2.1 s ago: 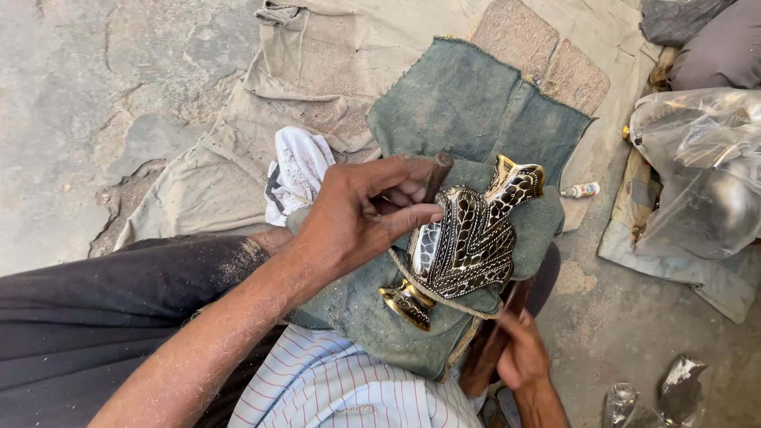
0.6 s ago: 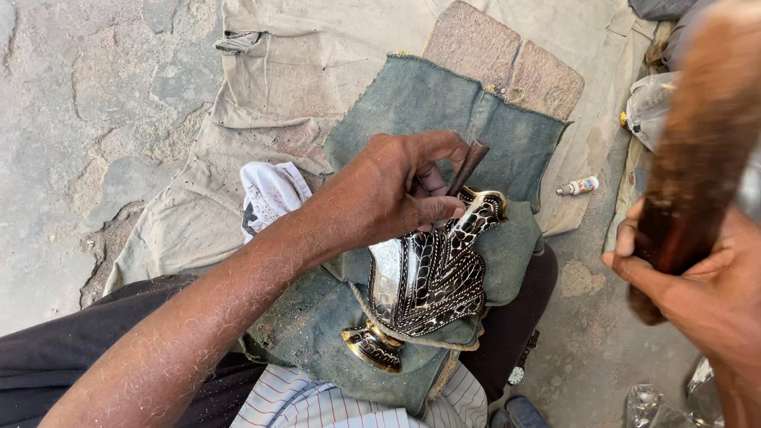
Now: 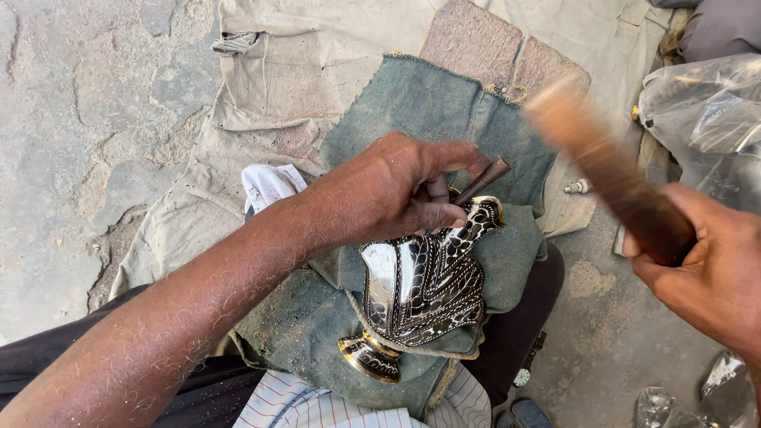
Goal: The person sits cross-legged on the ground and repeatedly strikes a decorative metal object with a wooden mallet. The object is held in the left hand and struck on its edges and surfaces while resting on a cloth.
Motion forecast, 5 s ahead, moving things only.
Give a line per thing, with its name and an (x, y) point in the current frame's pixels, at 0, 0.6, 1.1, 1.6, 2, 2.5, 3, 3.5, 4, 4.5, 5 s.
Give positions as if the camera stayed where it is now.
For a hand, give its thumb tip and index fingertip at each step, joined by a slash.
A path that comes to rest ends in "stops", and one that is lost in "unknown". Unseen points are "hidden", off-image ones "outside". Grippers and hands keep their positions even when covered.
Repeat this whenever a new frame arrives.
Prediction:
wooden mallet stick: (612, 176) (652, 151) (707, 159) (703, 181) (702, 190) (705, 174) (606, 222) (690, 192) (599, 226) (607, 198) (567, 195)
small metal chisel: (480, 183) (476, 177) (475, 178) (478, 182) (480, 182) (484, 188) (480, 191) (479, 189) (475, 190) (475, 190) (369, 212)
left hand: (468, 224)/(482, 159) (462, 220)/(475, 163) (465, 216)/(478, 155) (456, 221)/(475, 172) (470, 219)/(489, 174) (466, 228)/(490, 175) (462, 230)/(485, 176) (462, 229)/(480, 178) (459, 231)/(482, 174) (458, 229)/(478, 181) (398, 251)/(415, 182)
right hand: (618, 246)/(620, 212) (633, 245)/(634, 219) (641, 240)/(643, 199) (628, 250)/(637, 209) (628, 256)/(655, 222) (620, 265)/(647, 236) (615, 284)/(639, 262) (615, 284)/(636, 261) (610, 289)/(624, 272) (591, 272)/(614, 253) (547, 257)/(561, 230)

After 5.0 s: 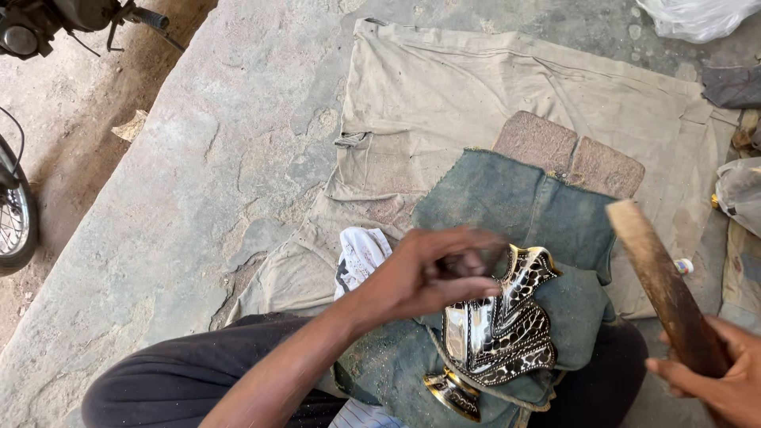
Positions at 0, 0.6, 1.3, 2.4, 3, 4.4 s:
wooden mallet stick: (668, 297) (626, 257) (576, 272) (690, 365) (753, 319) (632, 269)
small metal chisel: (470, 264) (467, 356) (499, 414) (530, 299) (574, 272) (578, 265)
engraved black and gold metal vase: (499, 333) (517, 341) (519, 350) (568, 337) stops
left hand: (490, 294)/(505, 247) (459, 381)/(465, 352) (465, 413)/(491, 391) (538, 331)/(534, 312) (572, 303)/(578, 264) (575, 294)/(579, 256)
right hand: (653, 363)/(668, 335) (582, 310)/(595, 256) (555, 338)/(582, 310) (658, 400)/(666, 347) (694, 391)/(704, 358) (704, 340)/(682, 310)

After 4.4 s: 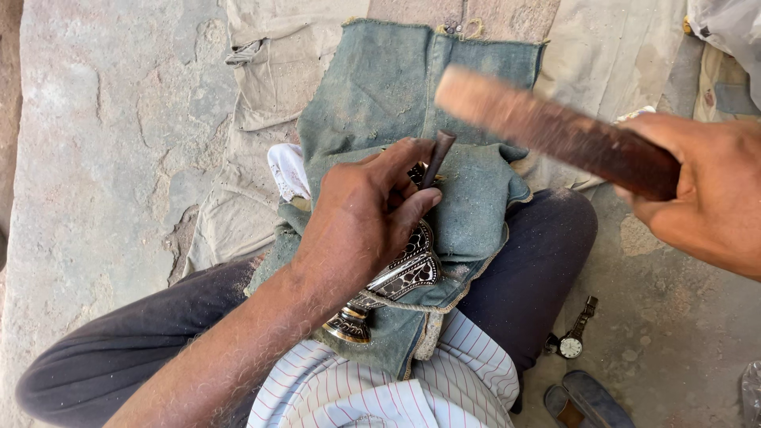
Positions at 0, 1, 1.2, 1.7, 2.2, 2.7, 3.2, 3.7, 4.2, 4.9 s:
wooden mallet stick: (561, 133) (651, 115) (631, 110) (619, 119) (611, 118) (685, 135) (592, 179) (636, 130) (588, 129) (578, 173)
small metal chisel: (435, 160) (438, 169) (437, 171) (442, 166) (445, 173) (449, 176) (451, 182) (449, 186) (444, 182) (439, 184)
left hand: (438, 198)/(436, 149) (436, 205)/(434, 161) (436, 210)/(434, 166) (437, 208)/(435, 163) (438, 213)/(440, 163) (443, 215)/(447, 166) (442, 220)/(448, 169) (443, 222)/(452, 173) (436, 219)/(434, 176) (437, 219)/(437, 170)
right hand: (643, 199)/(620, 169) (618, 183)/(619, 135) (616, 185)/(617, 132) (638, 206)/(638, 170) (625, 209)/(627, 183) (626, 197)/(647, 154) (653, 243)/(629, 204) (638, 222)/(656, 183) (616, 224)/(605, 175) (642, 220)/(611, 182)

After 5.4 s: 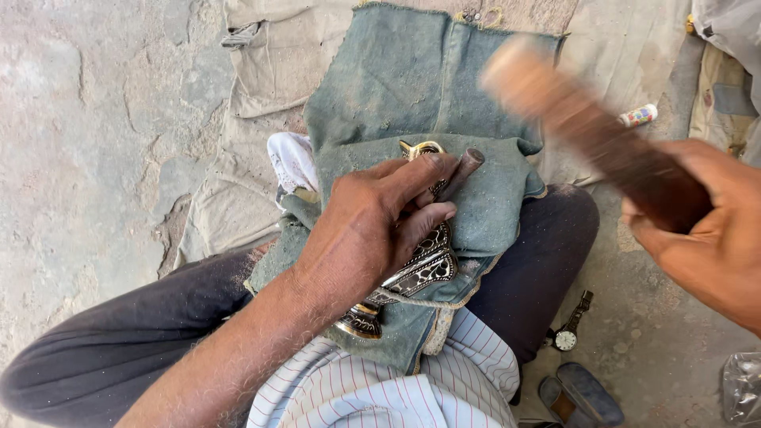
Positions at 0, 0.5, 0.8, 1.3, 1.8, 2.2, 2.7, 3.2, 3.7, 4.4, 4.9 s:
wooden mallet stick: (598, 137) (691, 122) (599, 171) (724, 156) (558, 146) (553, 117) (577, 139) (701, 112) (580, 163) (691, 110) (703, 115)
small metal chisel: (459, 175) (461, 180) (465, 182) (431, 170) (433, 172) (430, 175) (434, 177) (431, 178) (437, 182) stops
left hand: (456, 209)/(461, 156) (456, 215)/(463, 162) (455, 215)/(464, 162) (433, 212)/(429, 164) (434, 211)/(427, 161) (432, 213)/(428, 167) (432, 215)/(425, 173) (434, 216)/(430, 165) (434, 217)/(431, 167) (438, 219)/(437, 176) (439, 220)/(435, 172)
right hand: (635, 219)/(636, 179) (642, 231)/(636, 189) (652, 240)/(639, 197) (656, 189)/(682, 146) (635, 192)/(614, 166) (623, 204)/(597, 160) (645, 193)/(624, 162) (634, 182)/(641, 164) (659, 208)/(636, 166) (638, 189)/(634, 166) (635, 203)/(626, 167)

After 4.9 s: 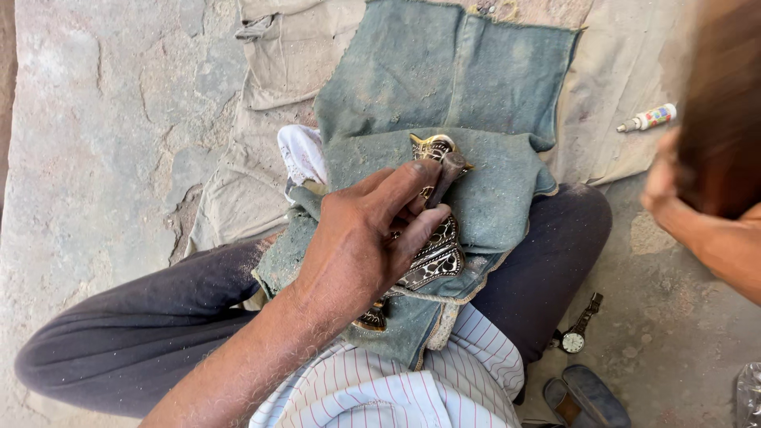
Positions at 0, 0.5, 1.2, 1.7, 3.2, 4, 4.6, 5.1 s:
wooden mallet stick: (722, 113) (713, 133) (565, 117) (660, 153) (641, 241) (700, 212) (655, 191) (629, 200)
small metal chisel: (444, 180) (445, 183) (444, 183) (455, 188) (500, 175) (486, 185) (497, 200) (496, 200)
left hand: (443, 218)/(440, 169) (444, 217)/(444, 168) (445, 218)/(445, 169) (457, 221)/(459, 176) (492, 209)/(503, 162) (480, 217)/(492, 185) (474, 226)/(492, 189) (472, 226)/(493, 186)
right hand: (647, 203)/(638, 166) (640, 190)/(648, 168) (606, 194)/(606, 161) (588, 189)/(597, 160) (580, 295)/(604, 261) (611, 280)/(613, 267) (631, 262)/(636, 236) (627, 265)/(633, 239)

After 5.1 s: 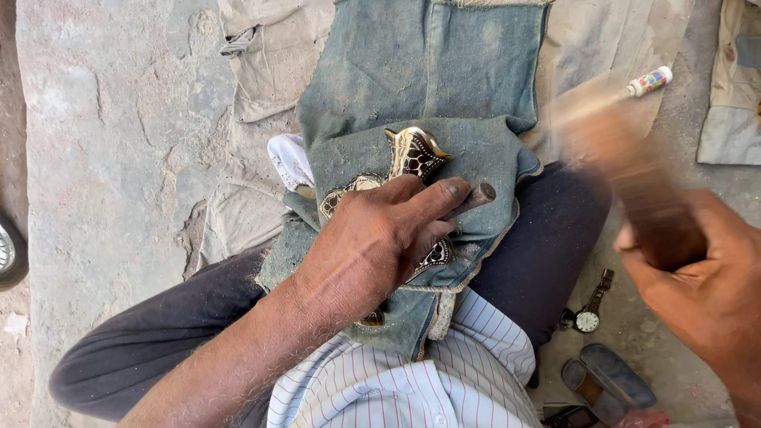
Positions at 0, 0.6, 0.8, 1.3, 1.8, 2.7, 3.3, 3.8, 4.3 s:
wooden mallet stick: (633, 181) (604, 185) (616, 177) (656, 153) (670, 167) (708, 219) (617, 182) (637, 175) (604, 196)
small metal chisel: (472, 200) (472, 197) (471, 199) (467, 196) (476, 202) (471, 210) (469, 215) stops
left hand: (449, 230)/(468, 185) (453, 228)/(468, 185) (450, 228)/(468, 182) (448, 223)/(465, 177) (450, 234)/(466, 189) (442, 237)/(464, 198) (446, 242)/(469, 201) (447, 242)/(471, 199) (446, 246)/(473, 207)
right hand: (638, 253)/(642, 224) (628, 254)/(627, 226) (631, 242)/(635, 221) (641, 238)/(650, 194) (643, 238)/(650, 214) (617, 247)/(632, 234) (615, 236)/(626, 206) (600, 242)/(605, 219) (612, 253)/(617, 232)

